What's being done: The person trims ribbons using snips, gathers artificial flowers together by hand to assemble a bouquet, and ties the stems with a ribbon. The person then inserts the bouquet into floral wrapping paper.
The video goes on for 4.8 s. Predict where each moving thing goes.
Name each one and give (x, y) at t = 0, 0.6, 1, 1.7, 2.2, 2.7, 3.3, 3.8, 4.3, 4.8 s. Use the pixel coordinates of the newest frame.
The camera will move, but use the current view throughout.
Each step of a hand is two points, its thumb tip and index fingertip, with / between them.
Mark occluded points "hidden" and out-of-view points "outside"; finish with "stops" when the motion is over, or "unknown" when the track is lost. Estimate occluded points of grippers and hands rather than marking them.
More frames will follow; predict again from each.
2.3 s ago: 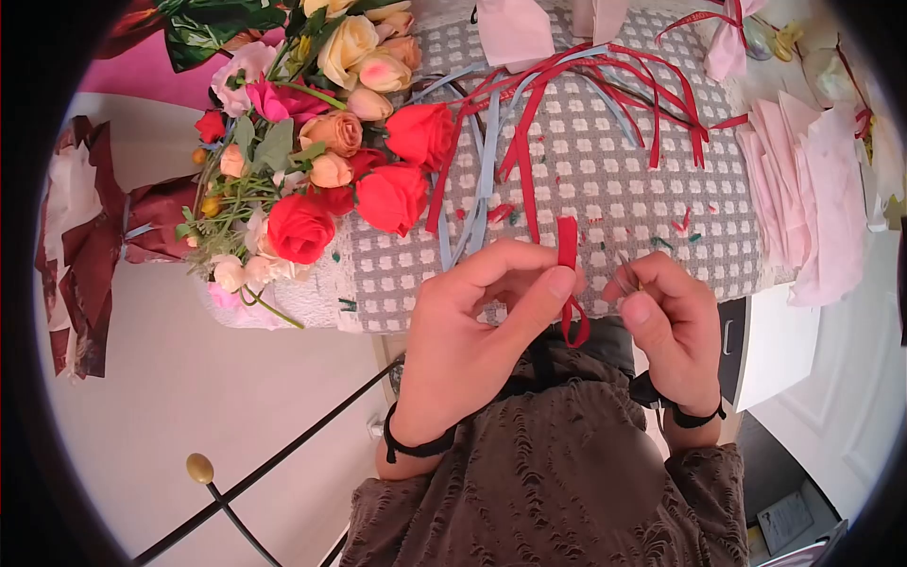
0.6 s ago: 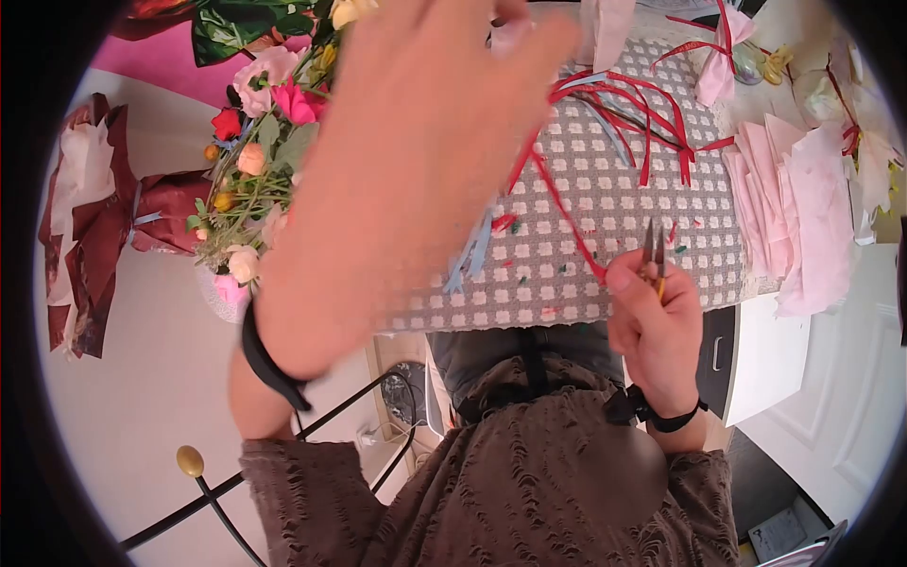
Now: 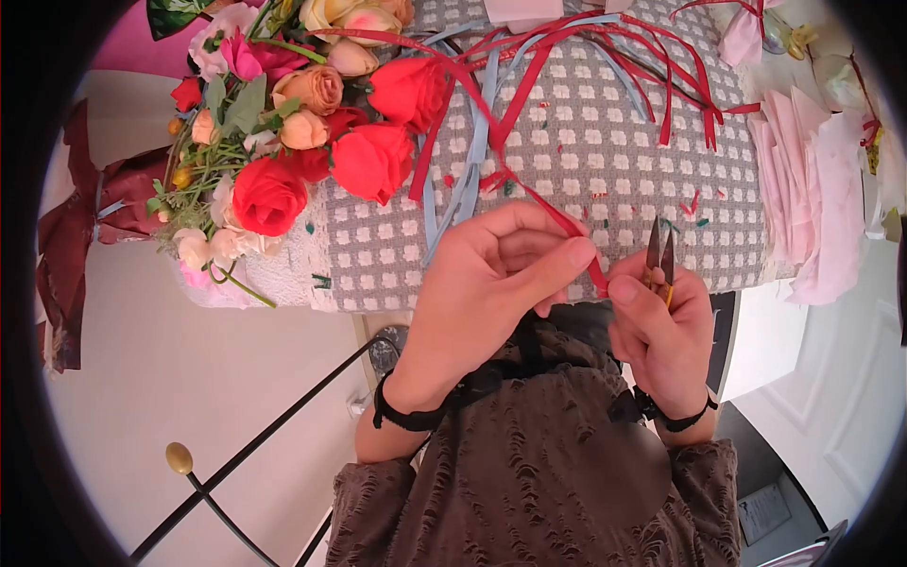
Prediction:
long red ribbon: (499, 153) (500, 157) (506, 150) (483, 159) (488, 169) (505, 193) stops
yellow-handled snips: (660, 266) (629, 285) (606, 245) (591, 282) (586, 283) (589, 283) (590, 284) (590, 283) (586, 279) (584, 276)
left hand: (575, 245)/(576, 239) (533, 254)/(533, 244) (531, 246)/(527, 231) (537, 241)/(521, 221) (544, 238)/(527, 222) (540, 284)/(540, 257) (552, 285)/(544, 263) stops
right hand: (622, 284)/(608, 286) (618, 317)/(622, 280) (601, 279)/(597, 239) (589, 296)/(592, 289) (589, 292)/(583, 301) (590, 293)/(585, 303) (590, 293)/(584, 298) (595, 292)/(587, 300) (592, 284)/(586, 301) (590, 281)/(588, 300)

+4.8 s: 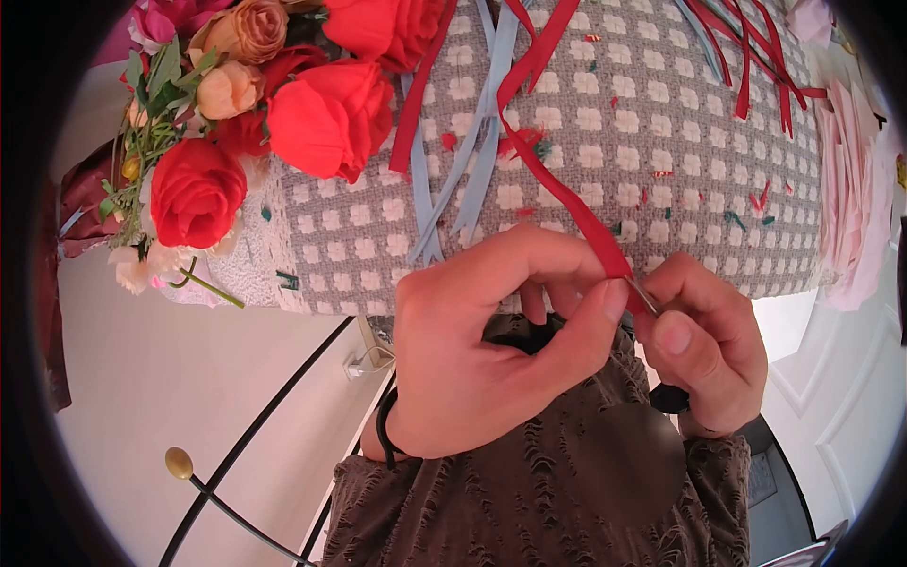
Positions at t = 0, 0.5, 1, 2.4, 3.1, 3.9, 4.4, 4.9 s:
long red ribbon: (539, 169) (536, 171) (539, 174) (547, 169) (552, 170) (550, 170) (560, 160) (582, 162)
yellow-handled snips: (648, 301) (647, 294) (645, 297) (667, 331) (648, 302) (650, 303) (725, 298) (707, 322)
left hand: (605, 302)/(594, 274) (604, 300)/(590, 276) (602, 303)/(587, 280) (593, 313)/(584, 296) (594, 308)/(582, 292) (594, 306)/(585, 286) (615, 314)/(606, 290) (627, 304)/(623, 282)
right hand: (663, 318)/(644, 327) (662, 315)/(647, 317) (660, 312)/(649, 327) (676, 356)/(663, 348) (653, 317)/(646, 327) (658, 315)/(652, 327) (684, 344)/(685, 285) (658, 337)/(666, 323)

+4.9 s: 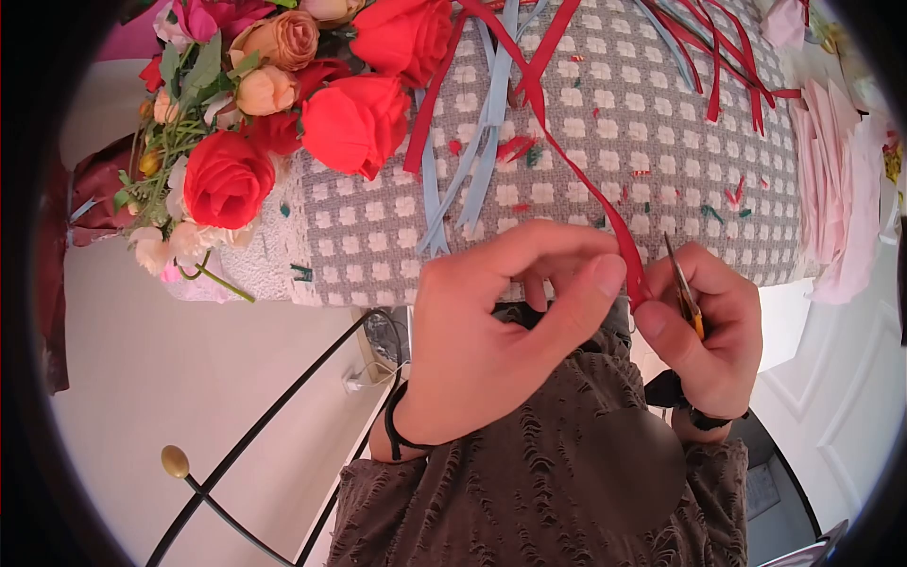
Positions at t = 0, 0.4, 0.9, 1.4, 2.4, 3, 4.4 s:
long red ribbon: (567, 162) (575, 160) (585, 126) (567, 152) (571, 161) (565, 156) (564, 146)
yellow-handled snips: (686, 296) (694, 292) (726, 313) (768, 242) (730, 231) (675, 265) (660, 244)
left hand: (609, 279)/(605, 261) (602, 278)/(600, 257) (624, 289)/(650, 259) (637, 270)/(630, 247) (636, 262)/(630, 236) (627, 250)/(616, 220) (631, 245)/(614, 217)
right hand: (642, 312)/(648, 301) (650, 315)/(655, 300) (690, 325)/(701, 307) (730, 264)/(726, 250) (676, 248)/(677, 233) (677, 283)/(668, 283) (668, 249)/(643, 283)

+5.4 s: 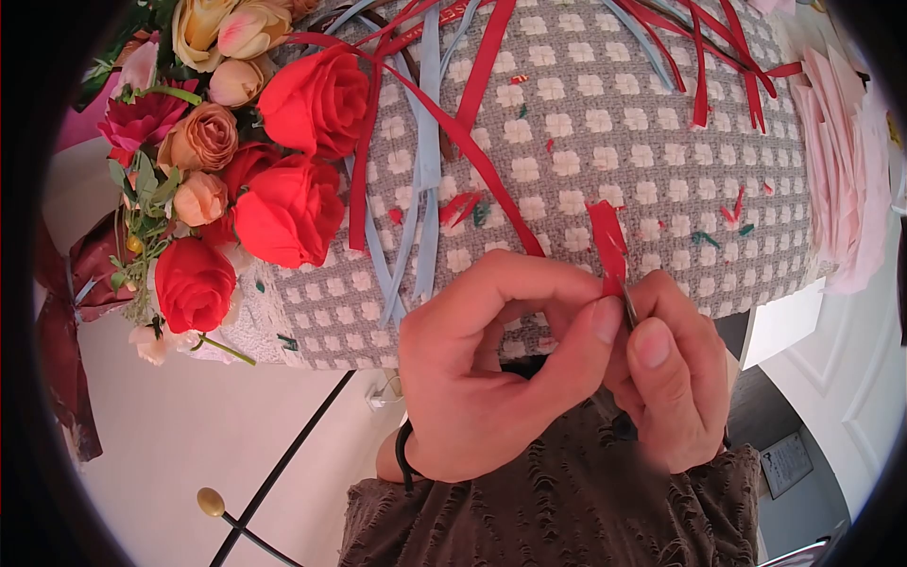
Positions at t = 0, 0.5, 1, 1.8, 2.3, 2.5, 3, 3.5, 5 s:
yellow-handled snips: (631, 313) (633, 311) (635, 309) (639, 313) (643, 314) (644, 313) (645, 310) (651, 320) (647, 313)
left hand: (600, 323)/(580, 292) (604, 322)/(582, 295) (605, 319)/(578, 292) (605, 319)/(592, 286) (605, 320)/(590, 291) (606, 317)/(591, 290) (613, 316)/(599, 288) (609, 322)/(593, 289) (603, 327)/(589, 293)
right hand: (639, 331)/(611, 343) (638, 333)/(614, 344) (637, 334)/(616, 346) (645, 335)/(616, 345) (646, 338)/(616, 347) (646, 338)/(616, 347) (645, 336)/(616, 343) (663, 343)/(626, 348) (654, 330)/(621, 344)

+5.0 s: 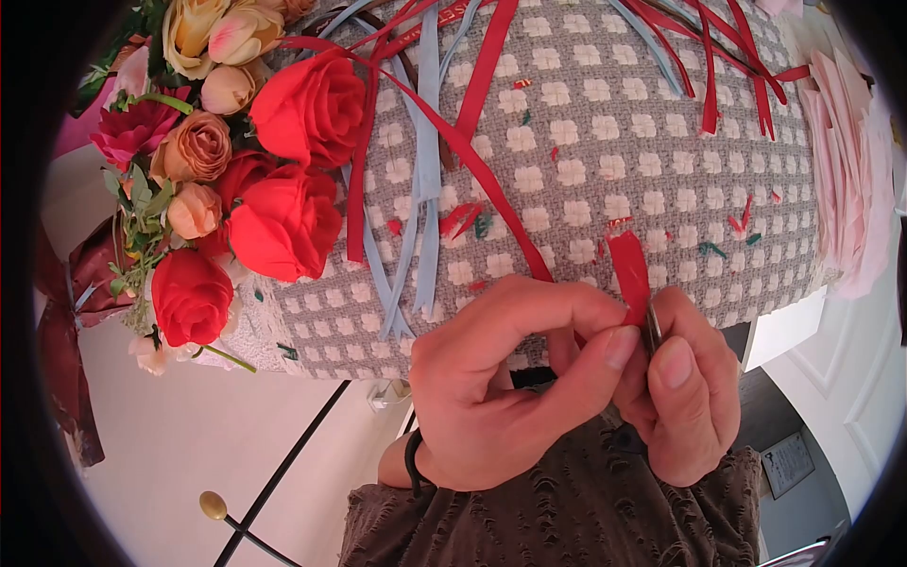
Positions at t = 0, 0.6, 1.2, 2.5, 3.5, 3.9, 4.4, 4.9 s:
right hand: (659, 351)/(625, 361) (686, 345)/(638, 363) (686, 337)/(637, 366) (647, 359)/(614, 363) (650, 365)/(614, 359) (649, 361)/(615, 359) stops

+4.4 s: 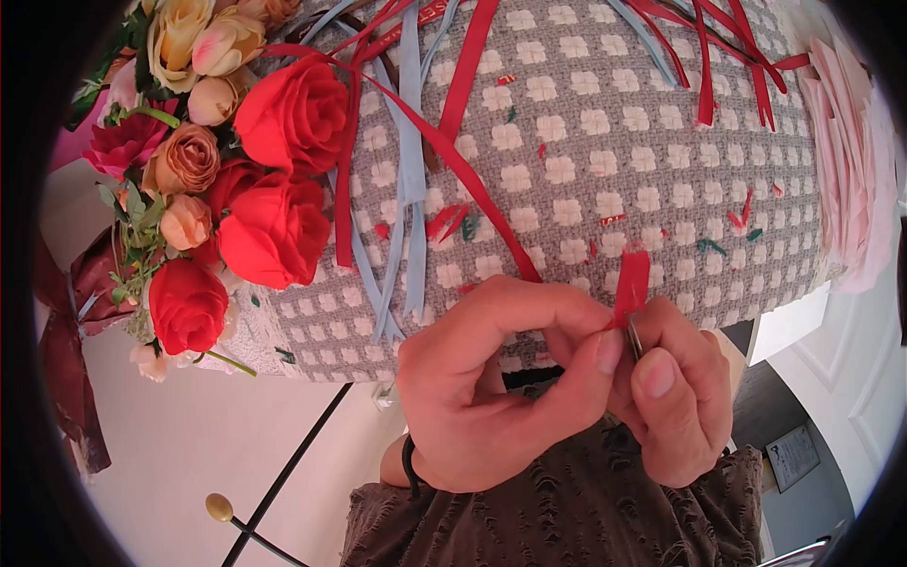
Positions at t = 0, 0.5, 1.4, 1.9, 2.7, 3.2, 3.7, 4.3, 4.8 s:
right hand: (636, 369)/(607, 371) (633, 365)/(612, 372) (635, 361)/(614, 369) (647, 369)/(622, 371) (645, 361)/(623, 370) stops

